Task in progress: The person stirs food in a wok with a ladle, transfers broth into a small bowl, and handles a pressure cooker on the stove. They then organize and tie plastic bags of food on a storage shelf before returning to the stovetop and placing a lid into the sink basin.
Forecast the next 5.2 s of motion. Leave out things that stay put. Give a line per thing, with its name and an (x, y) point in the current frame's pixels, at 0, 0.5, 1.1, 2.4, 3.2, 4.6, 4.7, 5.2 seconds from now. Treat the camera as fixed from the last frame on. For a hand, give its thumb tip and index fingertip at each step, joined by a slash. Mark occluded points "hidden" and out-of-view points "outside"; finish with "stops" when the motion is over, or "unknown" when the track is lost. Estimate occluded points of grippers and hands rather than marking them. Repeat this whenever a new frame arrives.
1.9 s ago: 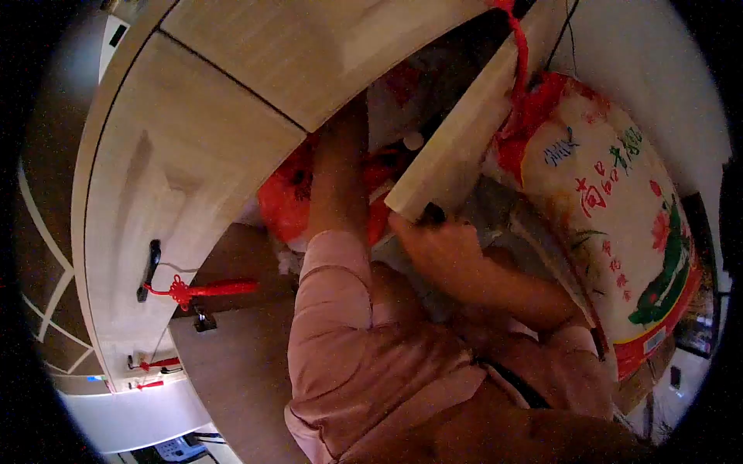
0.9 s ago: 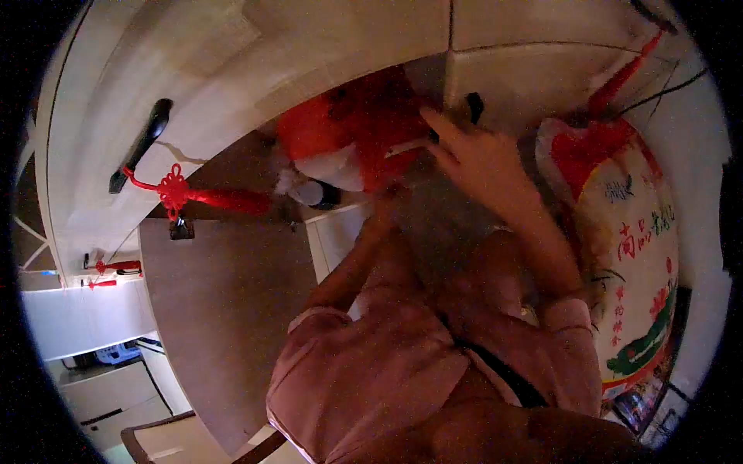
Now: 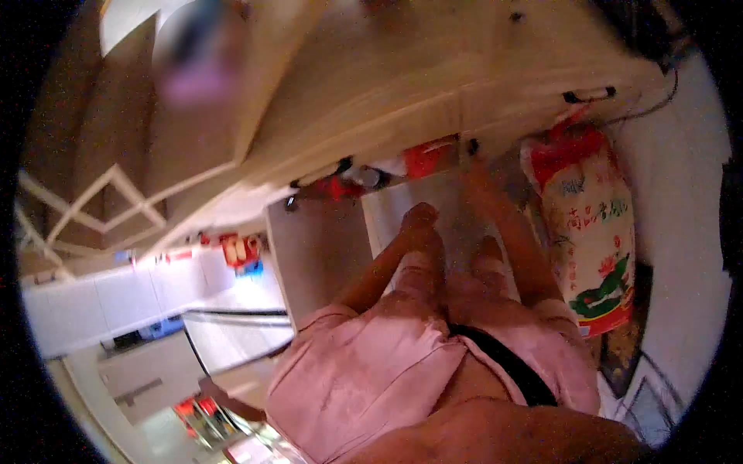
light wooden cabinet door with brown inner face: (323, 255) (322, 269) (359, 244) (220, 258) hidden hidden hidden hidden
left hand: (437, 222)/(435, 212) (290, 304)/(267, 307) (408, 300)/(389, 290) (225, 402)/(230, 406) (205, 385)/(210, 382) (201, 399)/(204, 398) (209, 406)/(212, 404) (221, 432)/(224, 431)
right hand: (454, 175)/(463, 156) (324, 204)/(333, 182) (333, 230)/(334, 228) (223, 309)/(226, 305) (211, 377)/(217, 376) (197, 393)/(199, 391) (197, 399)/(198, 397) (187, 427)/(187, 428)

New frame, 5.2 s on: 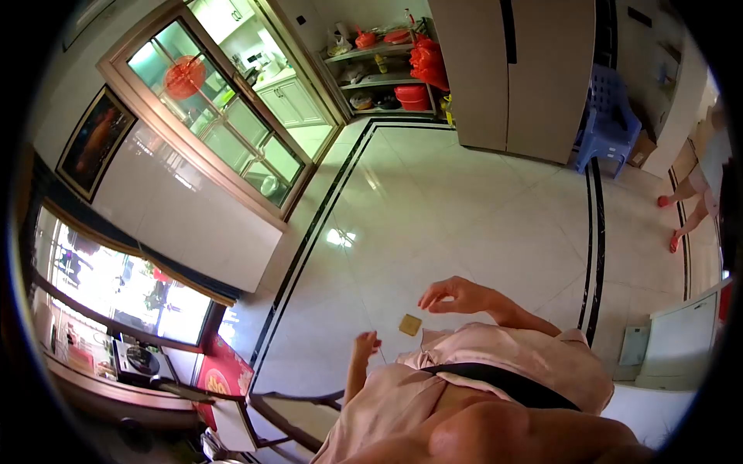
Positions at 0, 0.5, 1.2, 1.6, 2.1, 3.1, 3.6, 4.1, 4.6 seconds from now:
left hand: (374, 331)/(377, 337) (369, 180)/(374, 182) (310, 105)/(313, 106) (312, 92)/(315, 94) (304, 66)/(305, 67) (324, 31)/(327, 31) (334, 33)/(336, 33) stops
right hand: (431, 312)/(424, 309) (396, 128)/(385, 128) (323, 74)/(320, 74) (323, 65)/(321, 66) (337, 45)/(337, 45) (337, 26)/(336, 26) (328, 28)/(328, 29) (333, 30)/(335, 29) (333, 30)/(335, 28)

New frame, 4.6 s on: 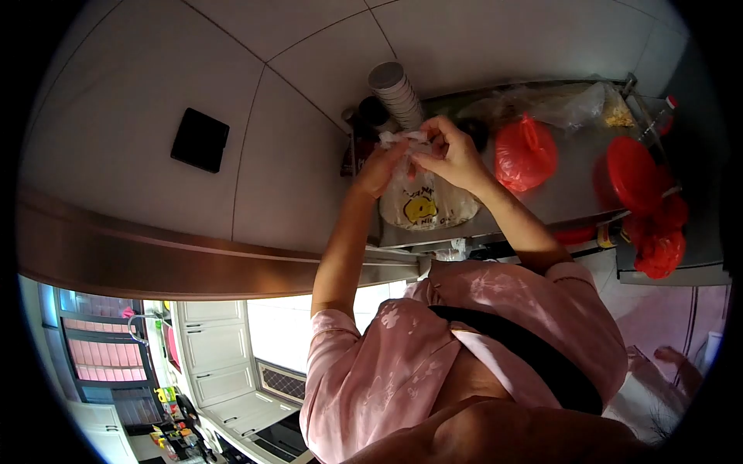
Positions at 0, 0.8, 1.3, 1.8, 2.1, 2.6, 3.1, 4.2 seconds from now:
left hand: (401, 137)/(422, 141) (390, 135)/(411, 136) (413, 168)/(417, 154) (381, 178)/(380, 168) (379, 206)/(386, 212) (365, 170)/(379, 186) (380, 181)/(385, 196) (431, 211)/(409, 182)
right hand: (421, 149)/(426, 138) (417, 197)/(416, 182) (432, 142)/(431, 135) (425, 126)/(423, 126) (459, 122)/(456, 123) (437, 131)/(437, 126) (438, 151)/(438, 147) (438, 195)/(441, 166)

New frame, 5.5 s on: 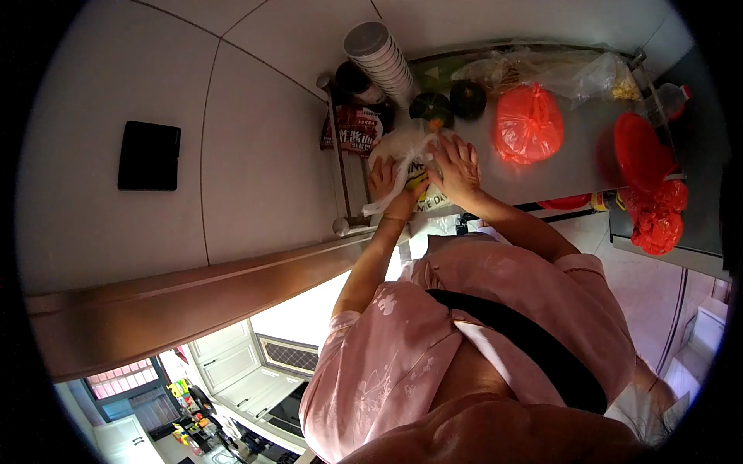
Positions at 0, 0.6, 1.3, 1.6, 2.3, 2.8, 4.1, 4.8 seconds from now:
white plastic bag with yellow smiley face: (416, 169) (415, 169) (432, 179) (441, 187) (451, 200) (455, 197) (447, 187) (428, 181)
left hand: (430, 181)/(402, 158) (427, 179)/(404, 156) (400, 173)/(392, 157) (377, 139)/(396, 145) (427, 154)/(424, 141) (417, 143)/(420, 146) (408, 150)/(405, 143) (419, 196)/(414, 190)
right hand: (432, 171)/(433, 146) (433, 169)/(435, 143) (447, 130)/(443, 123) (445, 88)/(436, 97) (380, 183)/(371, 174) (425, 145)/(434, 143) (416, 147)/(404, 138) (418, 148)/(411, 144)

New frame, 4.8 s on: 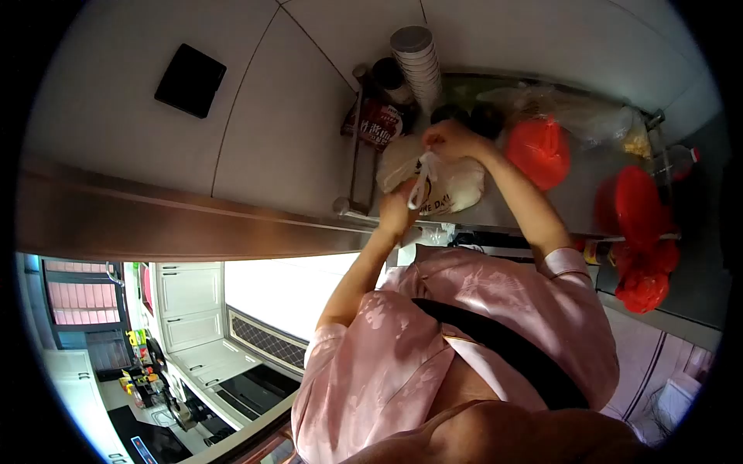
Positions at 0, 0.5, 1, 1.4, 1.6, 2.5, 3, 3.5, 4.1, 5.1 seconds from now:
white plastic bag with yellow smiley face: (434, 179) (437, 187) (585, 253) (604, 191) (591, 172) (513, 270) hidden hidden hidden hidden
left hand: (422, 193)/(419, 187) (396, 227)/(395, 228) (430, 214)/(429, 216) (431, 213)/(429, 215) (419, 220)/(419, 224) (364, 317)/(368, 317) (319, 367)/(323, 366) (250, 339)/(255, 337) (228, 371)/(231, 370) (209, 384)/(211, 382)
right hand: (431, 151)/(426, 146) (438, 176)/(431, 166) (595, 251)/(603, 240) (620, 173)/(625, 168) (604, 146)/(611, 139) (365, 279)/(358, 273) (279, 352)/(275, 347) (220, 336)/(219, 334) (198, 355)/(199, 356) (187, 373)/(189, 374)

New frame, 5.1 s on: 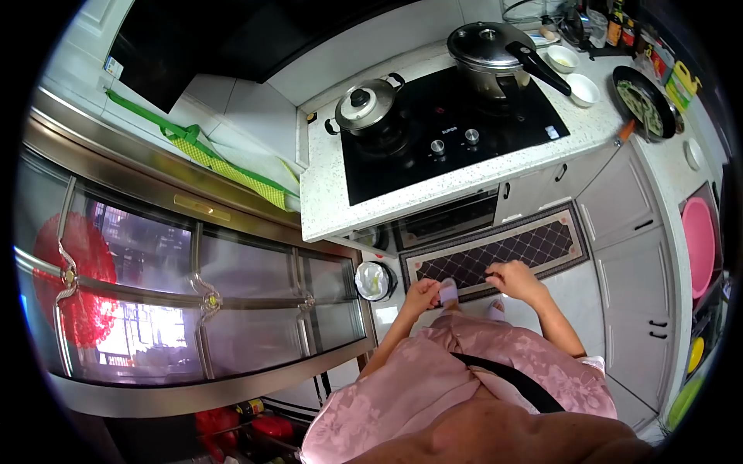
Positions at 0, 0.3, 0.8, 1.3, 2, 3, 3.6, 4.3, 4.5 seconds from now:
metal ladle: (646, 118) (646, 118) (646, 118) (646, 118) (646, 118) (645, 111) (672, 110) (666, 110) (659, 115)
left hand: (438, 283)/(440, 286) (435, 249)/(437, 253) (428, 210)/(431, 217) (438, 195)/(441, 199) (552, 221)/(550, 225) (616, 129)/(618, 144) (628, 132)/(626, 141) (617, 126)/(617, 135) (603, 131)/(603, 140)
right hand: (491, 280)/(491, 271) (479, 258)/(480, 251) (461, 224)/(464, 219) (452, 208)/(455, 202) (576, 233)/(575, 229) (647, 143)/(647, 121) (683, 129)/(684, 125) (683, 136)/(682, 128) (676, 149)/(676, 138)

